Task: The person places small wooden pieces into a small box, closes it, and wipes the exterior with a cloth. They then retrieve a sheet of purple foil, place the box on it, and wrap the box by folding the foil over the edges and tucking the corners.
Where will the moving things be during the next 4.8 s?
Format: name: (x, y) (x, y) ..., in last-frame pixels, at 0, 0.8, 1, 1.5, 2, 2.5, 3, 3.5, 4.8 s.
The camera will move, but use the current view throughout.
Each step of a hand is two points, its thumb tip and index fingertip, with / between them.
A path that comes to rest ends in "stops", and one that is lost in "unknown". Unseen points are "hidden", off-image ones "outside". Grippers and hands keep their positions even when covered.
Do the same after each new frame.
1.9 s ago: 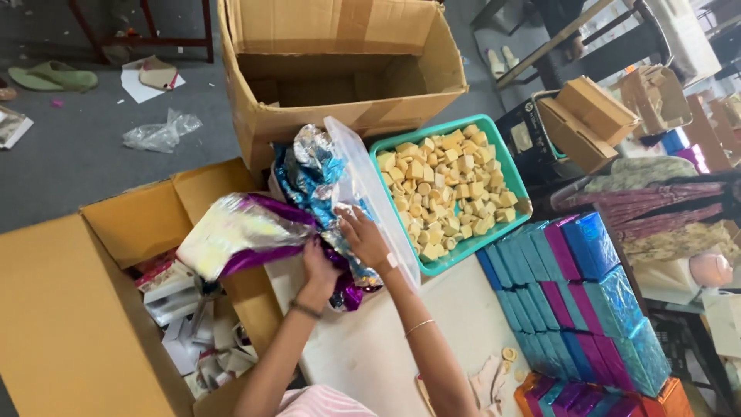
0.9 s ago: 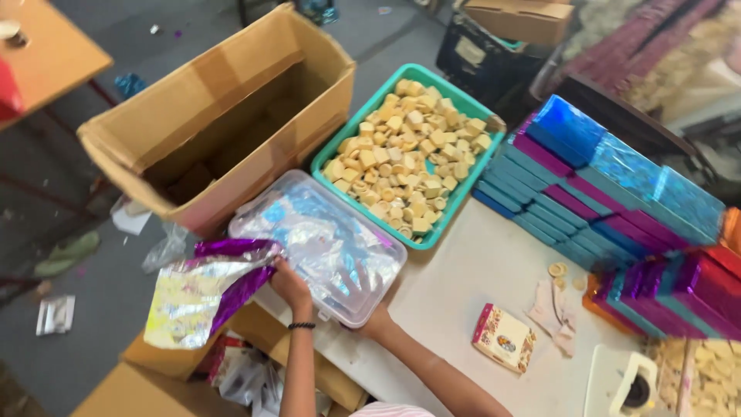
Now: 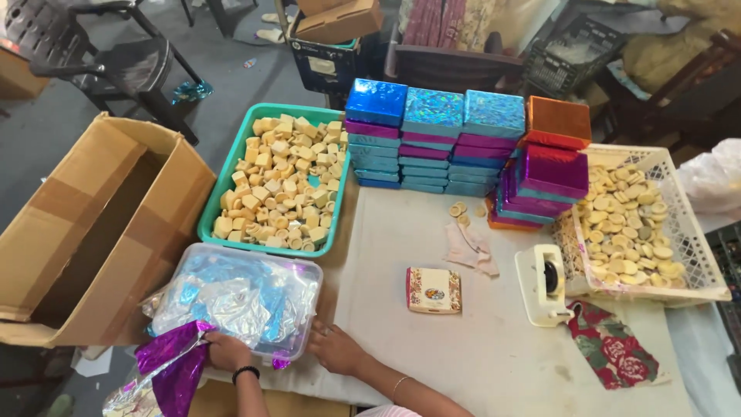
purple foil sheet: (162, 371) (170, 339) (310, 274) (415, 250) (435, 246) (447, 240) (423, 275) (419, 265) (435, 246)
small patterned box: (433, 291) (434, 276) (445, 276) (497, 283) (517, 288) (517, 288) (517, 288) (501, 278) (480, 254)
left hand: (204, 331)/(226, 338) (245, 315)/(238, 327) (363, 280)/(361, 284) (449, 282)/(448, 287) (455, 297)/(451, 297) (428, 250)/(447, 245) (374, 278)/(373, 270) (459, 292)/(449, 269) (465, 307)/(454, 284)
right hand: (320, 356)/(298, 340) (434, 307)/(434, 282) (442, 304)/(442, 261) (491, 306)/(507, 272) (461, 273)/(477, 257) (484, 294)/(475, 285) (480, 315)/(464, 307) (496, 301)/(498, 274) (484, 278)/(483, 256)

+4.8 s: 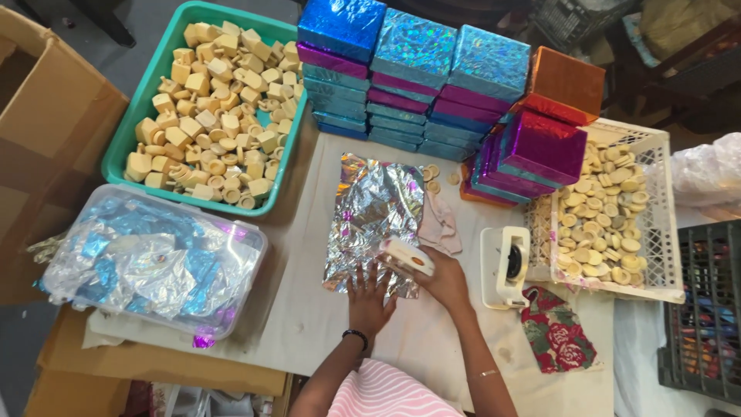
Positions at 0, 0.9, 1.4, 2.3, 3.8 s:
small patterned box: (406, 258) (380, 223) (388, 237) stops
left hand: (394, 294)/(387, 269) (393, 297)/(385, 273) (337, 281)/(321, 267) (330, 273)/(338, 260) (341, 268)/(343, 265)
right hand: (415, 273)/(420, 247) (377, 256)/(375, 232) (418, 290)/(398, 282) (424, 281)/(422, 274) (423, 277)/(425, 275)

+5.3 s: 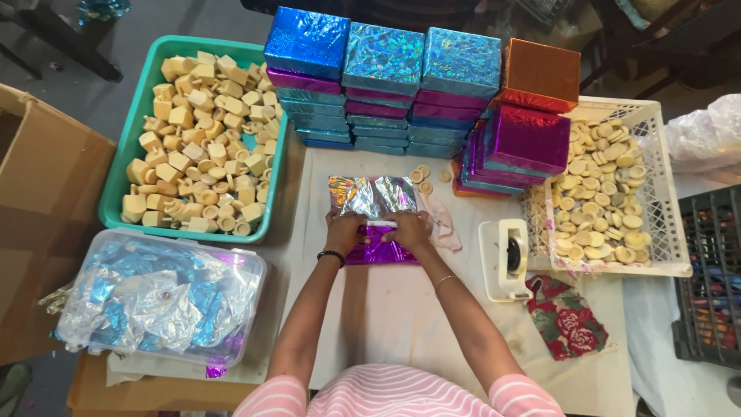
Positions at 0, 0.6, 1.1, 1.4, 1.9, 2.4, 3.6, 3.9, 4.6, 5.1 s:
purple foil sheet: (374, 220) (377, 223) (381, 233) (382, 233) (383, 230) (379, 242) (374, 245) (374, 247) (374, 251) (369, 247)
left hand: (368, 242)/(366, 223) (368, 233)/(367, 228) (367, 240)/(368, 235) (369, 240)/(370, 235) (365, 236)/(358, 206) (368, 233)/(329, 195) (352, 207)/(336, 205) (335, 222)/(321, 210) (352, 270)/(364, 252) (348, 266)/(356, 251)
right hand: (381, 243)/(385, 220) (386, 232)/(382, 220) (379, 197)/(368, 176) (378, 201)/(377, 189) (379, 196)/(380, 189) (381, 237)/(379, 231) (376, 254)/(377, 250) (376, 253)/(377, 250) (405, 271)/(388, 264) (513, 274)/(514, 269)

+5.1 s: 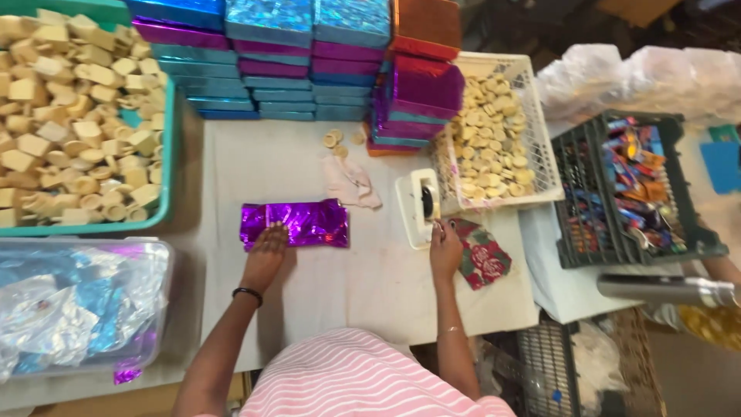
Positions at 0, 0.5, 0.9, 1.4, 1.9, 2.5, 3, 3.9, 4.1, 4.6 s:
left hand: (274, 248)/(280, 231) (277, 240)/(284, 220) (277, 238)/(284, 218) (283, 241)/(287, 223) (289, 243)/(291, 223) (291, 243)/(294, 222) (282, 247)/(290, 221) (279, 241)/(269, 230) (276, 246)/(258, 231) (282, 258)/(279, 229)
right hand: (432, 226)/(433, 221) (445, 223)/(440, 226) (441, 235)/(441, 236) (424, 249)/(426, 245) (307, 219)/(317, 202) (310, 237)/(332, 201) (324, 265)/(346, 223) (323, 220)/(328, 201) (348, 240)/(350, 213) (347, 235)/(348, 228)

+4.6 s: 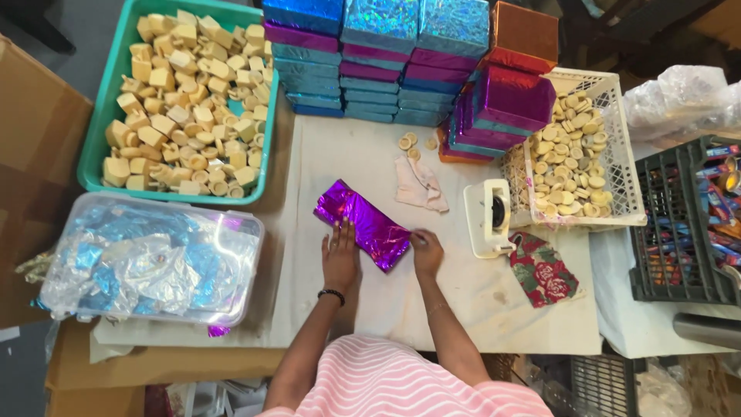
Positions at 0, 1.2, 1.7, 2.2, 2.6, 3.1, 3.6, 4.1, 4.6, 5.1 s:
purple foil sheet: (362, 225) (356, 246) (389, 239) (396, 229) (402, 236) (403, 236) (414, 238) (417, 238) stops
small patterned box: hidden hidden hidden hidden (403, 225) (403, 230) (413, 234) (416, 234) (418, 227) hidden
left hand: (349, 252)/(350, 224) (351, 239)/(337, 223) (378, 241)/(366, 211) (385, 240)/(377, 211) (394, 242)/(388, 213) (395, 243)/(387, 216) (396, 247)/(400, 223) (401, 245)/(400, 224) (411, 243)/(403, 220) (414, 232)/(411, 223)
right hand: (412, 237)/(413, 230) (371, 252)/(378, 258) (403, 251)/(410, 254) (408, 247)/(415, 230) (416, 253)/(423, 236) (437, 245)/(434, 218) (433, 232)/(439, 218) (444, 230)/(444, 212) (449, 245)/(451, 204) (428, 226)/(427, 218)

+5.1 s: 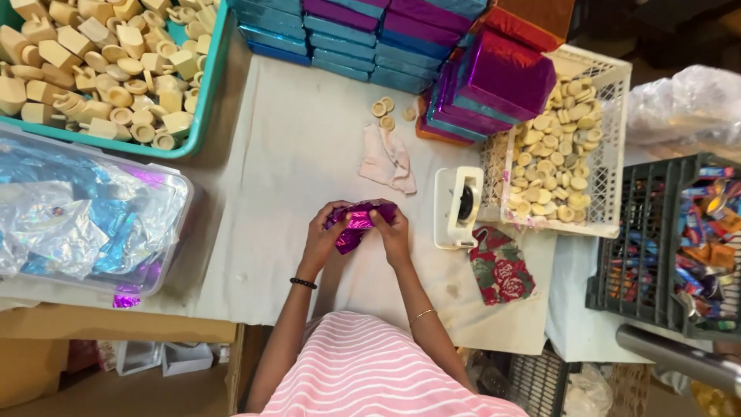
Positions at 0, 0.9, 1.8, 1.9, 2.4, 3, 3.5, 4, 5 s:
purple foil sheet: (359, 222) (363, 217) (346, 214) (348, 211) (347, 216) (346, 217) (339, 222) (340, 222) (350, 220)
left hand: (351, 219)/(351, 208) (372, 249)/(374, 224) (355, 238)/(353, 214) (355, 238)/(354, 213) (352, 242)/(356, 218) (346, 245)/(351, 217) (347, 245)/(351, 221) (366, 221)/(354, 195) (360, 224)/(345, 203)
right hand: (371, 212)/(373, 201) (376, 213)/(377, 207) (378, 208)/(384, 202) (388, 206)/(390, 200) (373, 230)/(385, 196) (361, 237)/(380, 205) (365, 258)/(362, 214) (363, 245)/(377, 212) (372, 255)/(364, 219)

